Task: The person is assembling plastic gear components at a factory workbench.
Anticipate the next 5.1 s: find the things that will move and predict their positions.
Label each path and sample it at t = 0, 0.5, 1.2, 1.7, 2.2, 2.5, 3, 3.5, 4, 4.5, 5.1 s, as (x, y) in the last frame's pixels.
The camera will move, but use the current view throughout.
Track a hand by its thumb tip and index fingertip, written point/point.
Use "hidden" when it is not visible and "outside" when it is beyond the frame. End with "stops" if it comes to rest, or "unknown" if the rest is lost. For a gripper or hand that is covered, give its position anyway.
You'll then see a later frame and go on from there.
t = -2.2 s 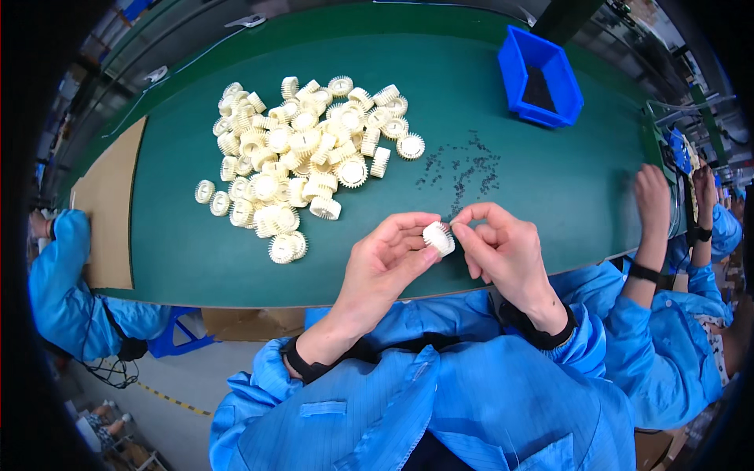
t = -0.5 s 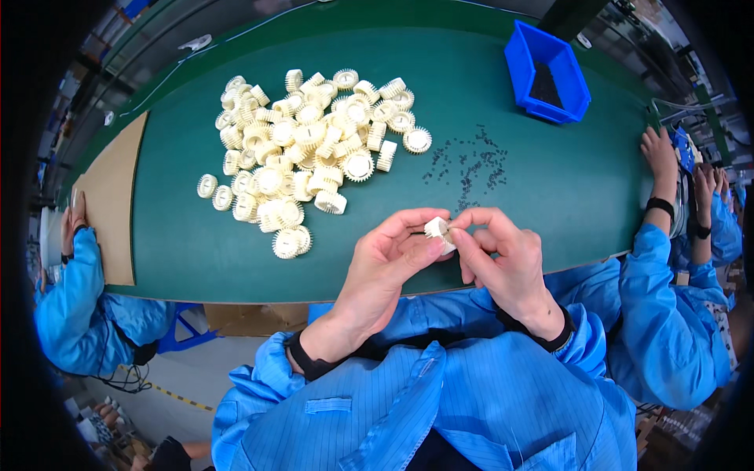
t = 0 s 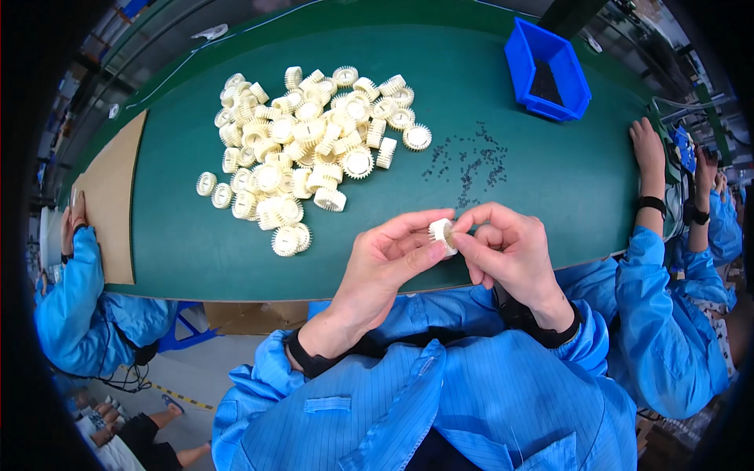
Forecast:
cream plastic gear: (443, 235) (435, 233) (428, 238) (511, 191) (571, 179) (571, 179) hidden hidden hidden hidden hidden
cream plastic gear: (330, 199) (330, 199) (330, 199) (330, 199) (330, 199) (337, 205) (347, 213) (405, 233) (409, 233) stops
left hand: (441, 248)/(446, 211) (433, 249)/(438, 204) (435, 242)/(438, 217) (349, 222)/(344, 184) (332, 217)/(327, 183) (336, 215)/(333, 183) (350, 228)/(341, 194) (405, 250)/(394, 205) (409, 249)/(400, 208) (414, 242)/(413, 197) (412, 239)/(414, 206)
right hand: (454, 240)/(455, 236) (451, 238)/(461, 220) (444, 242)/(450, 220) (519, 193)/(523, 181) (490, 215)/(493, 208) (483, 219)/(490, 218) (473, 224)/(474, 216) (421, 230)/(420, 218) (425, 233)/(424, 227) (422, 236)/(428, 217) (423, 239)/(432, 223)

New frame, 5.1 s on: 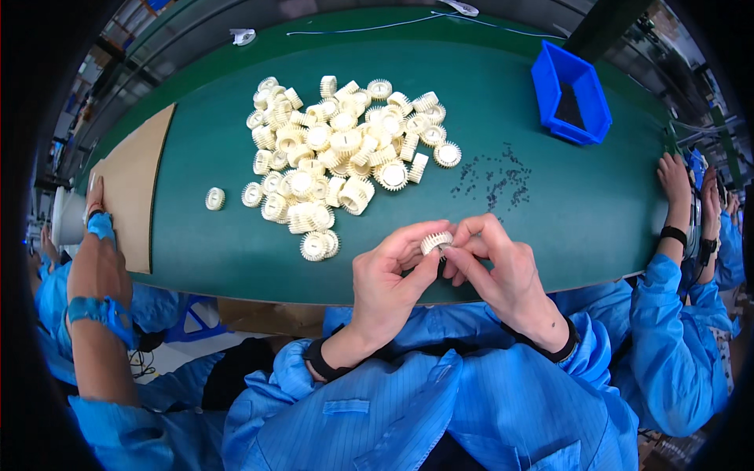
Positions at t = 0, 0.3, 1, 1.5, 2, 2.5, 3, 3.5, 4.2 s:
cream plastic gear: (436, 243) (443, 241) (566, 199) (592, 184) hidden hidden hidden hidden hidden
left hand: (438, 254)/(442, 222) (437, 251)/(445, 223) (367, 260)/(355, 225) (287, 250)/(233, 216) (213, 272)/(198, 232) (189, 309)/(227, 268) (329, 327)/(326, 309) (337, 306)/(351, 301) (377, 334)/(379, 324)
right hand: (449, 255)/(459, 240) (452, 252)/(465, 235) (575, 203)/(575, 192) (579, 189)/(588, 167) (515, 210)/(518, 183) (496, 217)/(491, 193) (487, 209)/(480, 189) (473, 216)/(465, 198) (442, 231)/(436, 223)

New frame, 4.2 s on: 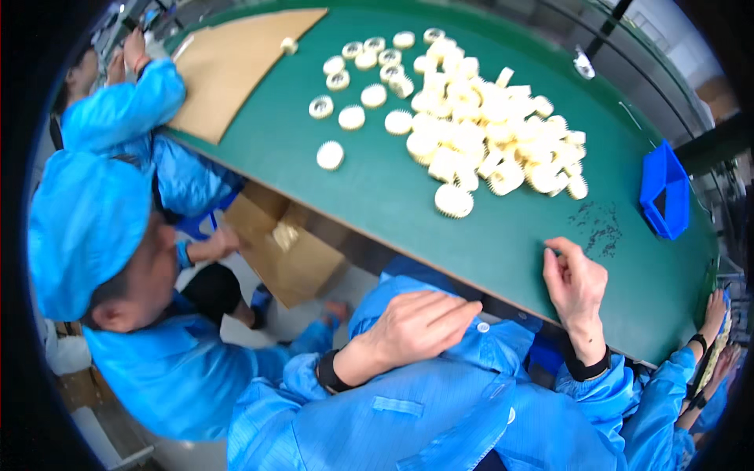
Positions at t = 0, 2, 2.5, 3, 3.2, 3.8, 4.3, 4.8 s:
cream plastic gear: (330, 155) (330, 155) (378, 159) (384, 159) stops
cream plastic gear: (351, 118) (351, 118) (351, 118) (372, 122) (359, 132) (547, 264) (561, 259) (565, 274)
left hand: (459, 311)/(471, 302) (359, 168)/(347, 139) (383, 163)/(375, 134) (368, 134)/(361, 110) (363, 152)/(356, 117) (539, 280)/(555, 249) (559, 267)/(563, 244) (558, 284)/(570, 257)
right hand: (550, 254)/(553, 244) (581, 236)/(585, 236) (588, 251)/(591, 241) (581, 251)/(586, 243) (592, 244)/(597, 243) (587, 269)/(591, 269) (593, 264)/(596, 265) (584, 271)/(577, 270)

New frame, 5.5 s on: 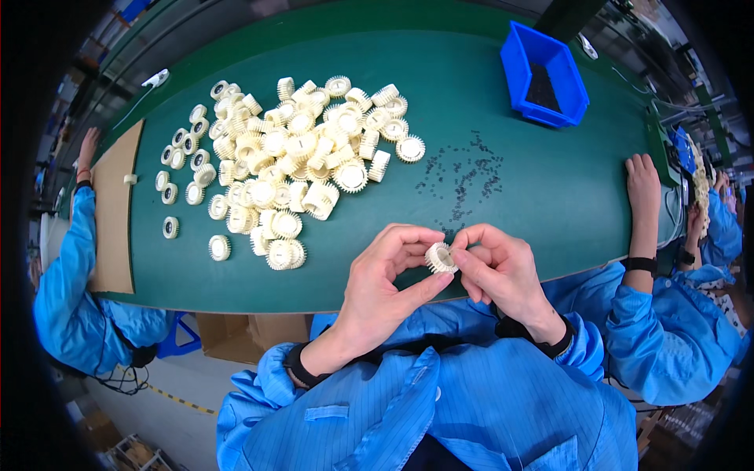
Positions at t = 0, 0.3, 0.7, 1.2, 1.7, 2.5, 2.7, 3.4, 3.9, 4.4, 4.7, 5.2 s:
cream plastic gear: (442, 258) (443, 257) (447, 266) (458, 254) (454, 230) (459, 248) (434, 234) (444, 238) (543, 196) (585, 167) stops
left hand: (445, 278)/(437, 235) (448, 275)/(442, 238) (453, 279)/(452, 249) (464, 275)/(467, 236) (456, 246)/(458, 212) (464, 254)/(461, 232) (441, 246)/(443, 217) (435, 251)/(432, 219) (434, 249)/(435, 228) (439, 250)/(439, 230) (438, 247)/(441, 227) (433, 174)/(440, 141)

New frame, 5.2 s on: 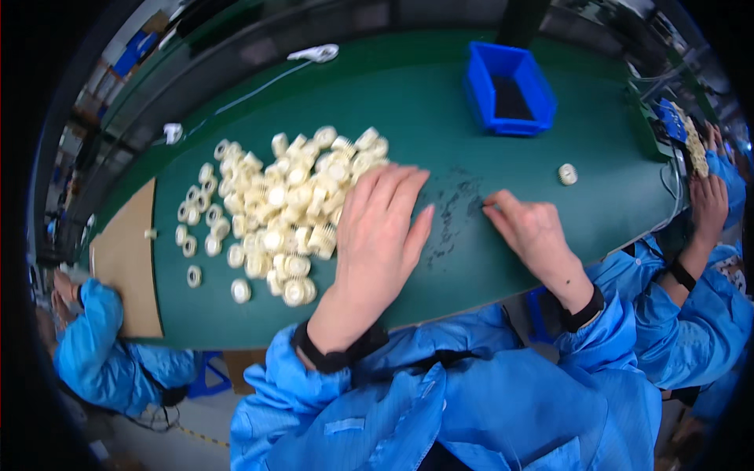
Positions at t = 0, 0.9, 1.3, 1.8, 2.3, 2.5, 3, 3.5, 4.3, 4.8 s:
bunch of cream plastic gears: (299, 200) (299, 200) (299, 200) (299, 200) (299, 200) (299, 200) (299, 200) (299, 200) (299, 200) (318, 213)
left hand: (423, 207)/(424, 176) (452, 180)/(470, 155) (481, 223)/(491, 215) (475, 231)/(482, 225) (476, 229)/(481, 218) (473, 205)/(482, 201) (453, 202)/(467, 208) (490, 230)/(491, 221) (328, 270)/(273, 223) (356, 284)/(313, 230)
right hand: (493, 211)/(498, 206) (386, 367)/(380, 324) (392, 377)/(385, 336) (399, 394)/(377, 350) (375, 381)/(372, 341) (368, 379)/(368, 348) (379, 365)/(375, 338) (384, 371)/(367, 331) (360, 255)/(349, 199) (334, 261)/(322, 212)

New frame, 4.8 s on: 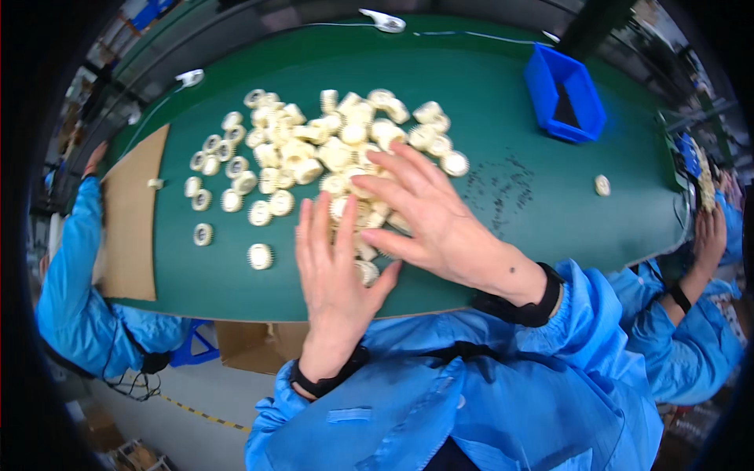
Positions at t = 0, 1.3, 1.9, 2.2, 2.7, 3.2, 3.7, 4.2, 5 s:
cream plastic gear: hidden (435, 251) (442, 272) (475, 277) (476, 274) (477, 268) (478, 266) (486, 268) (463, 288)
left hand: (384, 262)/(352, 199) (420, 262)/(434, 246) (431, 279)/(438, 257) (469, 285)/(481, 257) (472, 275)/(484, 249) (477, 281)/(478, 247) (479, 281)/(472, 247) (482, 285)/(485, 248) (479, 299)/(462, 268)
right hand: (373, 235)/(367, 181) (496, 260)/(499, 253) (477, 271)/(483, 263) (480, 279)/(483, 268) (477, 276)/(484, 262) (489, 269)/(490, 260) (489, 270)/(489, 260) (494, 270)/(493, 267) (477, 282)/(479, 277)

